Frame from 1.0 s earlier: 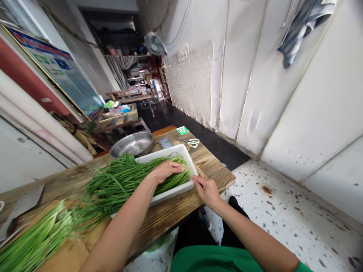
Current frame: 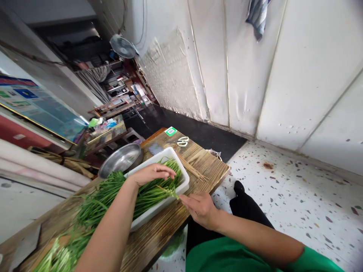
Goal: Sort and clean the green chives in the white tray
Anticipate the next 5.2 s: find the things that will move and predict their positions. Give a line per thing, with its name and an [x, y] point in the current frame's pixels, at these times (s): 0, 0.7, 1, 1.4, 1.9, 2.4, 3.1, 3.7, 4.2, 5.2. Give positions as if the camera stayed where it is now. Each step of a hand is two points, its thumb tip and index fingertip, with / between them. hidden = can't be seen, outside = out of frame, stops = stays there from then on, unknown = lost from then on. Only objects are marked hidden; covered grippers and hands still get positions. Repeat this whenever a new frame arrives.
bamboo skewer: [187, 202] [187, 202] [195, 209] [199, 196] [196, 203] [197, 202] [197, 204] [195, 205] [197, 206] [196, 200]
bunch of green chives: [149, 197] [149, 198] [151, 197] [155, 192] [154, 194] [154, 194] [154, 194] [154, 195] [158, 194] [153, 194]
left hand: [171, 176]/[175, 176] [165, 183]/[165, 183] [160, 180]/[161, 181] [168, 167]/[171, 167] [168, 170]/[171, 169] [167, 170]/[170, 170] [167, 170]/[170, 169] [170, 175]/[173, 171] [162, 171]/[161, 171] [164, 170]/[167, 173]
right hand: [186, 204]/[178, 197] [186, 206]/[178, 199] [186, 200]/[178, 198] [186, 183]/[180, 181] [185, 186]/[179, 181] [184, 187]/[180, 181] [184, 187]/[179, 182] [183, 186]/[179, 181] [185, 189]/[179, 184] [184, 184]/[178, 180]

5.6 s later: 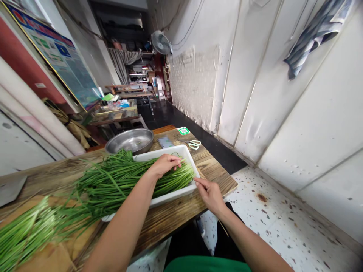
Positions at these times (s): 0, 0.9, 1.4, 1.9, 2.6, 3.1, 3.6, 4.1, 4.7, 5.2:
left hand: [183, 163]/[185, 165] [185, 168]/[186, 168] [172, 164]/[171, 165] [180, 160]/[181, 161] [187, 170]/[187, 170] [187, 168]/[187, 171] [186, 170]/[187, 172] stops
right hand: [198, 184]/[192, 177] [197, 184]/[192, 178] [198, 187]/[192, 181] [198, 186]/[192, 180] [199, 184]/[195, 179] [199, 184]/[196, 174] [197, 184]/[194, 174] [196, 177]/[194, 178] [196, 178]/[194, 173] [196, 177]/[192, 170]

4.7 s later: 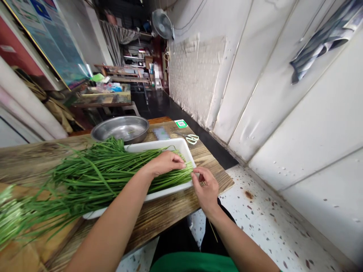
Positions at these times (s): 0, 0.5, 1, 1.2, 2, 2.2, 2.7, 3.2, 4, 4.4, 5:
bamboo skewer: [204, 206] [204, 202] [204, 201] [204, 201] [204, 202] [207, 209] [211, 214] [211, 212] [210, 214] stops
left hand: [186, 167]/[185, 169] [186, 167]/[185, 170] [186, 167]/[184, 170] [186, 166]/[185, 170] [185, 167]/[185, 170] [179, 161]/[179, 166] [174, 157]/[172, 159] [184, 161]/[183, 161] stops
right hand: [195, 175]/[194, 170] [195, 174]/[192, 166] [195, 175]/[194, 164] [195, 174]/[194, 163] [195, 176]/[196, 162] [196, 182]/[196, 171] [201, 193]/[194, 187] [201, 189]/[193, 187] [200, 191]/[192, 187] stops

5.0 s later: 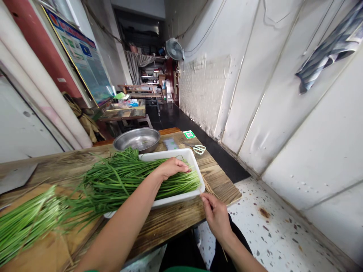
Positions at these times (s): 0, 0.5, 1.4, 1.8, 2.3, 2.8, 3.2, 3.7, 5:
left hand: [191, 171]/[191, 171] [177, 162]/[178, 163] [178, 173]/[177, 167] [176, 174]/[179, 175] [190, 169]/[190, 170] stops

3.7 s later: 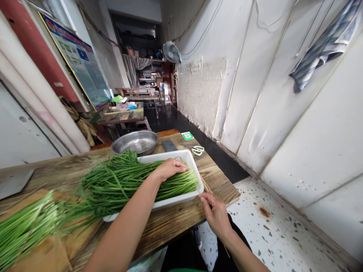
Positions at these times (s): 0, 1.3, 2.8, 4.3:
bamboo skewer: [213, 222] [212, 223] [195, 170] [195, 171]
bunch of green chives: [168, 187] [169, 187] [159, 179] [162, 179]
left hand: [188, 170]/[189, 170] [189, 169]/[189, 170] [177, 163]/[179, 161] [179, 158]/[182, 157]
right hand: [203, 199]/[197, 195] [204, 199]/[198, 197] [196, 173]/[191, 173] [196, 173]/[190, 176]

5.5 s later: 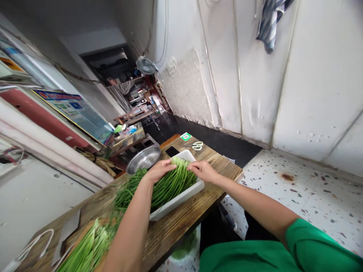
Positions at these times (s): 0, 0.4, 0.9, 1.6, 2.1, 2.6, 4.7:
bamboo skewer: [189, 167] [192, 174] [174, 171] [170, 169] [182, 188] [191, 168] [176, 193]
bunch of green chives: [165, 184] [164, 186] [161, 186] [160, 183] [163, 184] [161, 178] [160, 194]
left hand: [175, 166]/[179, 163] [170, 168]/[165, 157] [175, 170]/[171, 158] [169, 161]/[168, 158] [178, 167]/[162, 151] [183, 178]/[184, 175] unknown
right hand: [191, 167]/[188, 172] [182, 165]/[180, 169] [164, 168]/[167, 173] [182, 180]/[183, 179] [177, 170]/[178, 178] [182, 165]/[180, 168] [185, 203]/[180, 202]

